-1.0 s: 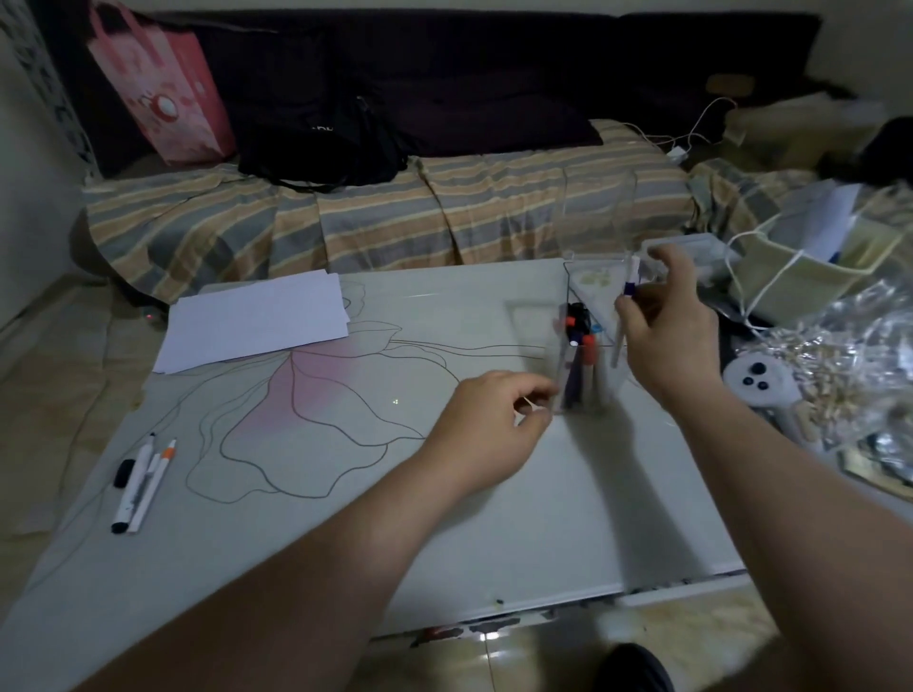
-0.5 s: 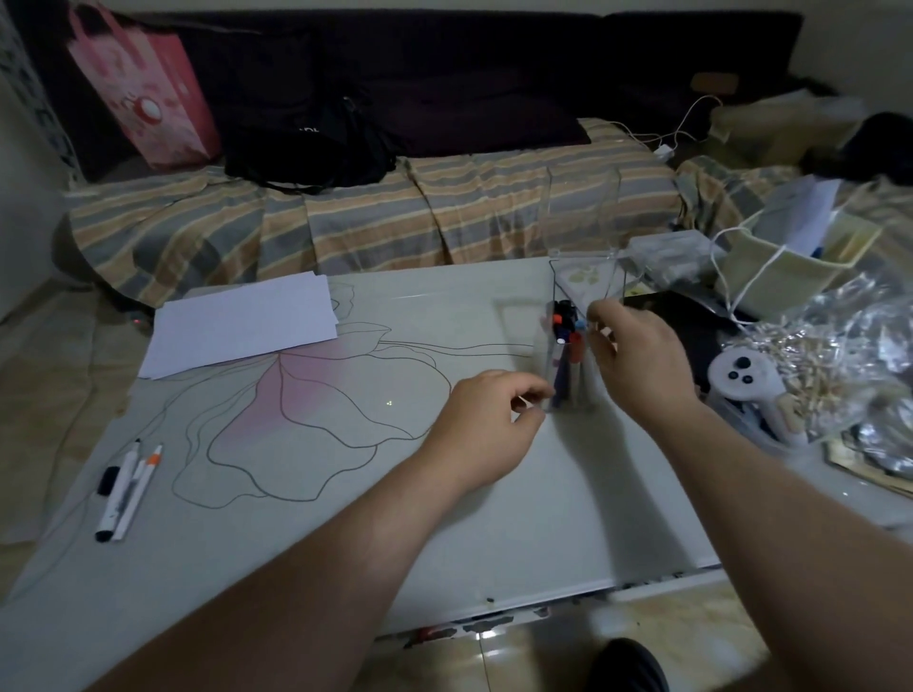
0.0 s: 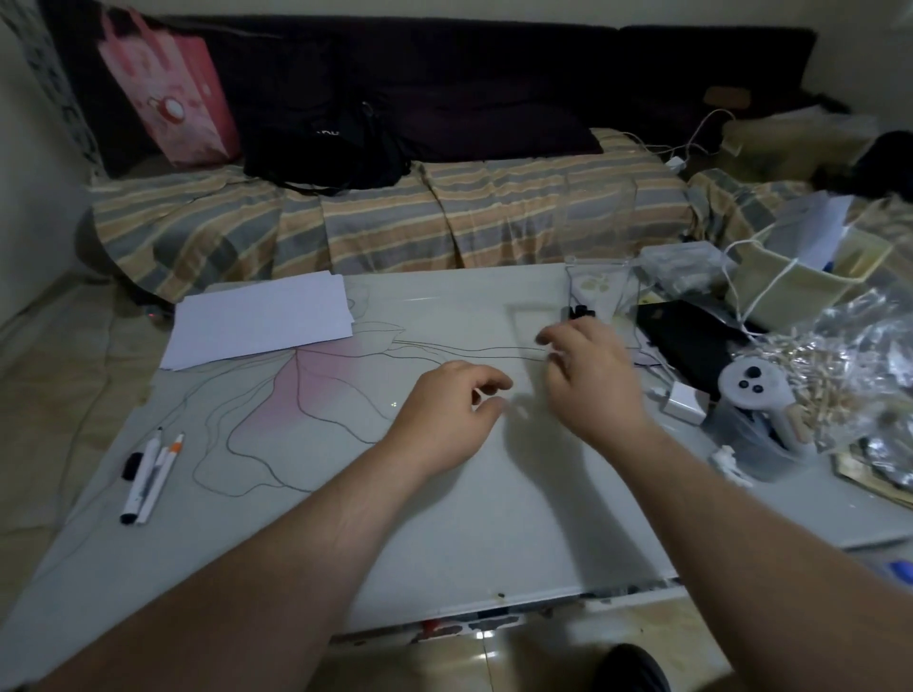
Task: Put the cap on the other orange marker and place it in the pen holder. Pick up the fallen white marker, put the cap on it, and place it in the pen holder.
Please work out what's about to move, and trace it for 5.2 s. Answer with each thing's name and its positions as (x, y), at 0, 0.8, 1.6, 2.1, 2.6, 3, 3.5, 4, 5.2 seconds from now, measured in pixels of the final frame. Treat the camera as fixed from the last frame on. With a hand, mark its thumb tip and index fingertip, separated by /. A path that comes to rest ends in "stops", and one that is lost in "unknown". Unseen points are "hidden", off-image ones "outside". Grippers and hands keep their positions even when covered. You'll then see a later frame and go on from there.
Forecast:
white marker with orange band: (160, 479) (160, 452) (279, 507) (351, 456) (378, 417) (374, 414) (405, 406) (656, 279) hidden
small white marker cap: (161, 457) hidden hidden (287, 463) (325, 426) (343, 416) (380, 406) (662, 244) hidden
left hand: (500, 397)/(512, 383) (170, 462)/(171, 459) (300, 481)/(312, 467) (303, 470)/(311, 462) (338, 438)/(347, 429) (356, 420)/(365, 412) (399, 407)/(401, 408) (572, 354)/(588, 325) (169, 457)/(184, 440)
right hand: (555, 358)/(542, 339) (286, 482)/(275, 465) (319, 483)/(308, 470) (379, 448)/(377, 444) (391, 415)/(380, 413) (389, 411)/(386, 410) (404, 403)/(413, 400) (646, 268)/(644, 260) (346, 428)/(326, 421)

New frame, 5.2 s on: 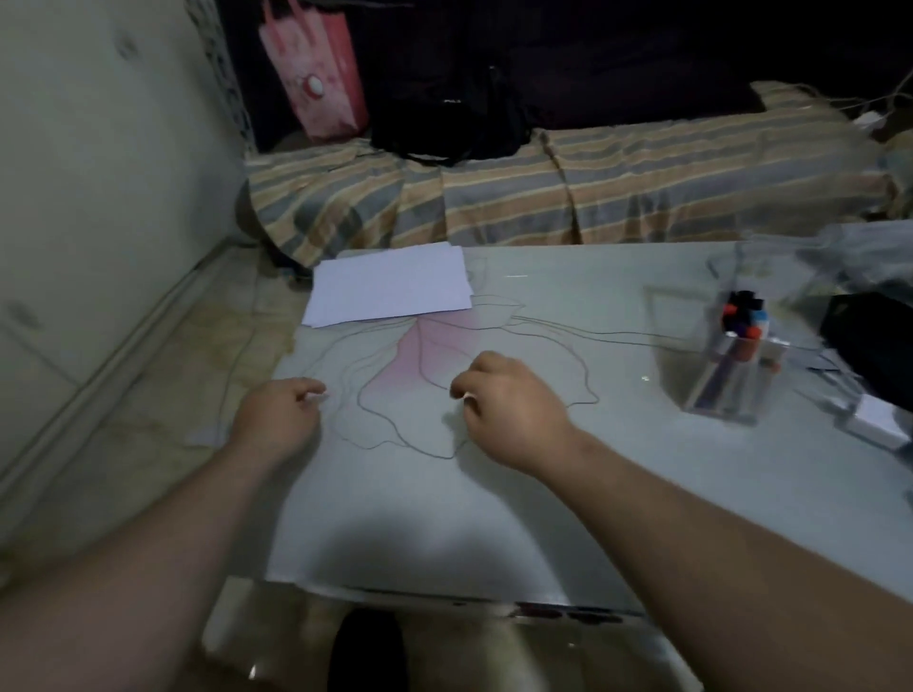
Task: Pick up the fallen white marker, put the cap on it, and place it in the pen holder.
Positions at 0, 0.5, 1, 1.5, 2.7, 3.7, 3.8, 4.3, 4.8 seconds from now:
thick white marker with black tip: (289, 420) (289, 420) (312, 430) (206, 455) (203, 434) (596, 385) (605, 395) (575, 401) (574, 401)
black marker cap: hidden hidden hidden hidden (236, 509) (467, 377) (478, 403) (514, 403) (527, 398)
left hand: (313, 405)/(325, 392) (278, 400)/(262, 396) (270, 473)/(286, 461) (171, 489)/(181, 475) (241, 509)/(242, 511) (483, 399)/(471, 373) (491, 424)/(484, 398) (525, 419)/(524, 387) (540, 406)/(547, 391)
right hand: (475, 400)/(454, 390) (333, 451)/(326, 415) (298, 455)/(304, 446) (192, 472)/(181, 468) (186, 442)/(178, 432) (587, 399)/(591, 392) (602, 413)/(607, 405) (573, 414)/(577, 401) (557, 409)/(564, 398)

